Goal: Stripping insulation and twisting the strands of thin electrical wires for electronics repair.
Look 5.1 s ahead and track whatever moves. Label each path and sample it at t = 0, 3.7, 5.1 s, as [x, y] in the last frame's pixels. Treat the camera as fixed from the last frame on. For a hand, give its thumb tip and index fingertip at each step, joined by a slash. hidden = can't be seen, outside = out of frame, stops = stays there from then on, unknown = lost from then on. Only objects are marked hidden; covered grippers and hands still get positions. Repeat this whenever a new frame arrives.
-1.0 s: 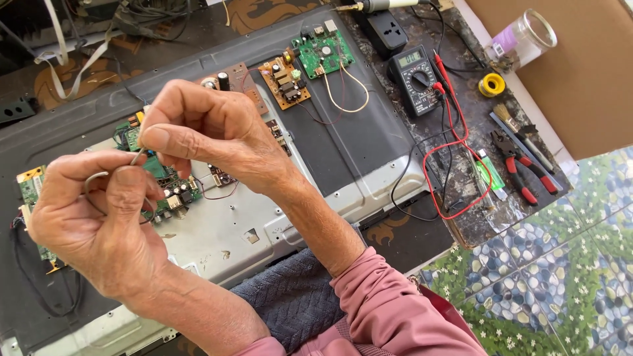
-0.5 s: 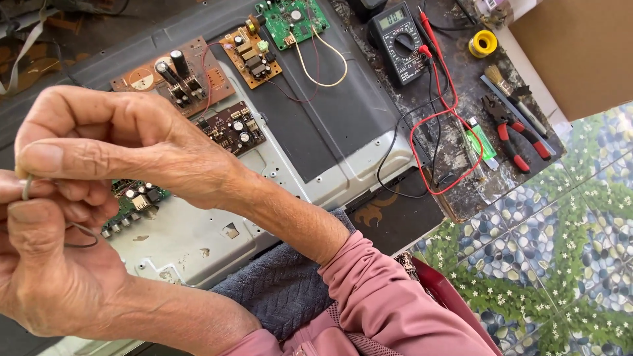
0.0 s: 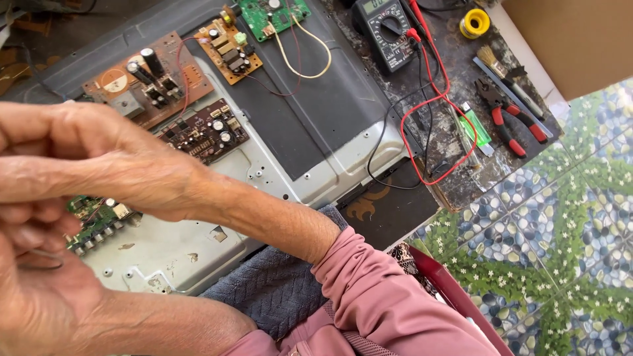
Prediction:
thin gray wire: [51, 259] hidden outside
flat metal cutter blade: [478, 132] [399, 62] outside
left hand: outside/[37, 219] [69, 128]/[70, 121] outside/[0, 152]
right hand: outside [396, 84]/[395, 87] [31, 180]/[5, 141]

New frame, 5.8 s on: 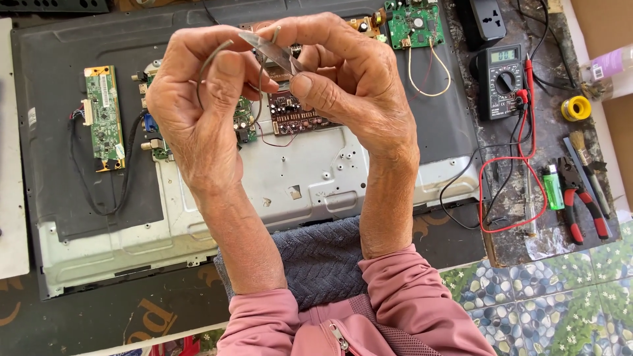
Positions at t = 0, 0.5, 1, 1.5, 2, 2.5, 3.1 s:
thin gray wire: [201, 79] [216, 76] [257, 77] [261, 80] [258, 78] [255, 66] [257, 63]
flat metal cutter blade: [269, 51] [262, 46] [328, 43] [342, 48] [312, 55] [330, 48] [329, 51]
left hand: [230, 56]/[247, 47] [270, 63]/[266, 55] [284, 76]/[284, 73] [278, 81]/[282, 80] [275, 77]/[279, 83] [273, 68]/[272, 79] [281, 61]/[281, 61]
right hand: [292, 78]/[272, 42] [284, 79]/[269, 35] [284, 70]/[299, 46] [280, 70]/[330, 70] [277, 65]/[280, 66] [288, 39]/[297, 42] [289, 44]/[295, 47]

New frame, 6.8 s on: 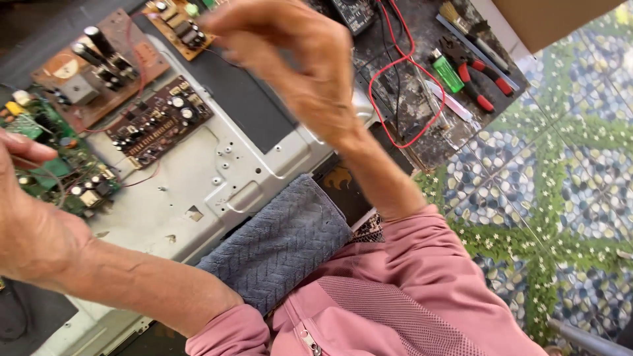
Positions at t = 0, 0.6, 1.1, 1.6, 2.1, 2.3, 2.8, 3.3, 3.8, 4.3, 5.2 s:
thin gray wire: [51, 178] outside outside outside outside outside outside outside [44, 192] [22, 97] outside
left hand: outside/[23, 144] outside outside outside outside outside outside outside outside [31, 111]/[42, 127] outside
right hand: [225, 38]/[214, 26] outside outside outside/[89, 4] outside [1, 60]/[33, 67] outside outside outside [43, 15]/[82, 31] outside

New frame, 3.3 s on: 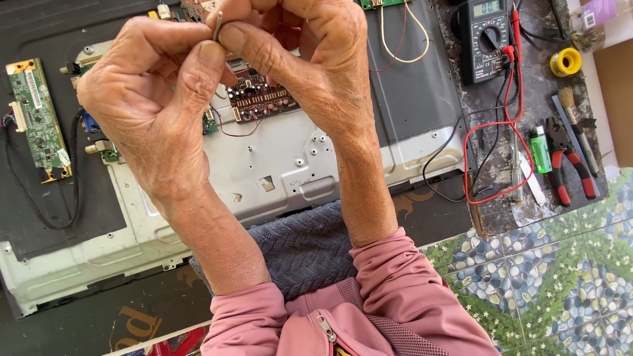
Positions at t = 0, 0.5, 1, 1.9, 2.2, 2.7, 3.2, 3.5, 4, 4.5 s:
thin gray wire: [218, 28] [244, 126] [264, 33] [228, 37] [218, 82] [216, 85] [229, 90] [241, 90] [235, 93] [233, 100]
left hand: [214, 38]/[211, 40] [207, 42]/[212, 41] [248, 45]/[248, 63] [175, 23]/[169, 16] [91, 46]/[90, 39] [112, 32]/outside [184, 27]/[179, 10] [200, 28]/[194, 13] [200, 31]/[192, 23] [196, 30]/[189, 22]
right hand: [221, 31]/[224, 23] [217, 34]/[218, 31] outside/[358, 1] outside outside outside [250, 3]/[245, 2] [235, 15]/[233, 17] [223, 22]/[219, 26] [223, 19]/[218, 31]

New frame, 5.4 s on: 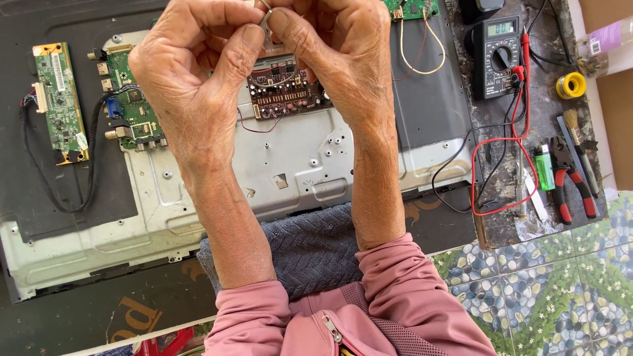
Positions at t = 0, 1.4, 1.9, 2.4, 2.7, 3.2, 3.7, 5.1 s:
thin gray wire: [271, 85] [275, 70] [280, 62] [280, 64] [278, 64] [279, 67] [277, 70] [276, 72]
left hand: [256, 24]/[255, 20] [256, 23]/[255, 26] [258, 23]/[262, 34] [258, 20]/[258, 26] [255, 21]/[257, 27] [255, 22]/[258, 30] [252, 17]/[253, 25] [250, 3]/[244, 25]
right hand: [274, 11]/[276, 19] [277, 13]/[286, 30] [282, 15]/[295, 36] [280, 10]/[291, 32] [276, 9]/[297, 37] [278, 9]/[299, 37] [277, 8]/[303, 46] [275, 6]/[312, 42]

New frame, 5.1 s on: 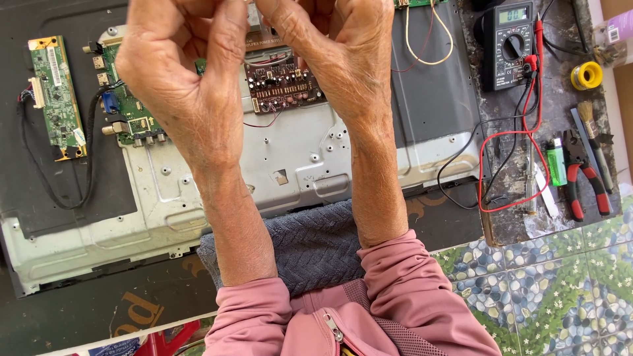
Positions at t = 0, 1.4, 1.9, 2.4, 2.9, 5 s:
thin gray wire: [267, 63] [264, 75] [263, 76] [261, 76] [261, 76] [256, 73]
left hand: outside/[230, 11] outside/[227, 19] outside/[223, 25] outside/[220, 30] outside/[213, 43] unknown
right hand: outside/[305, 30] [253, 4]/[291, 26] [252, 6]/[286, 24] [252, 7]/[288, 23] [257, 11]/[279, 24] [268, 23]/[298, 63]

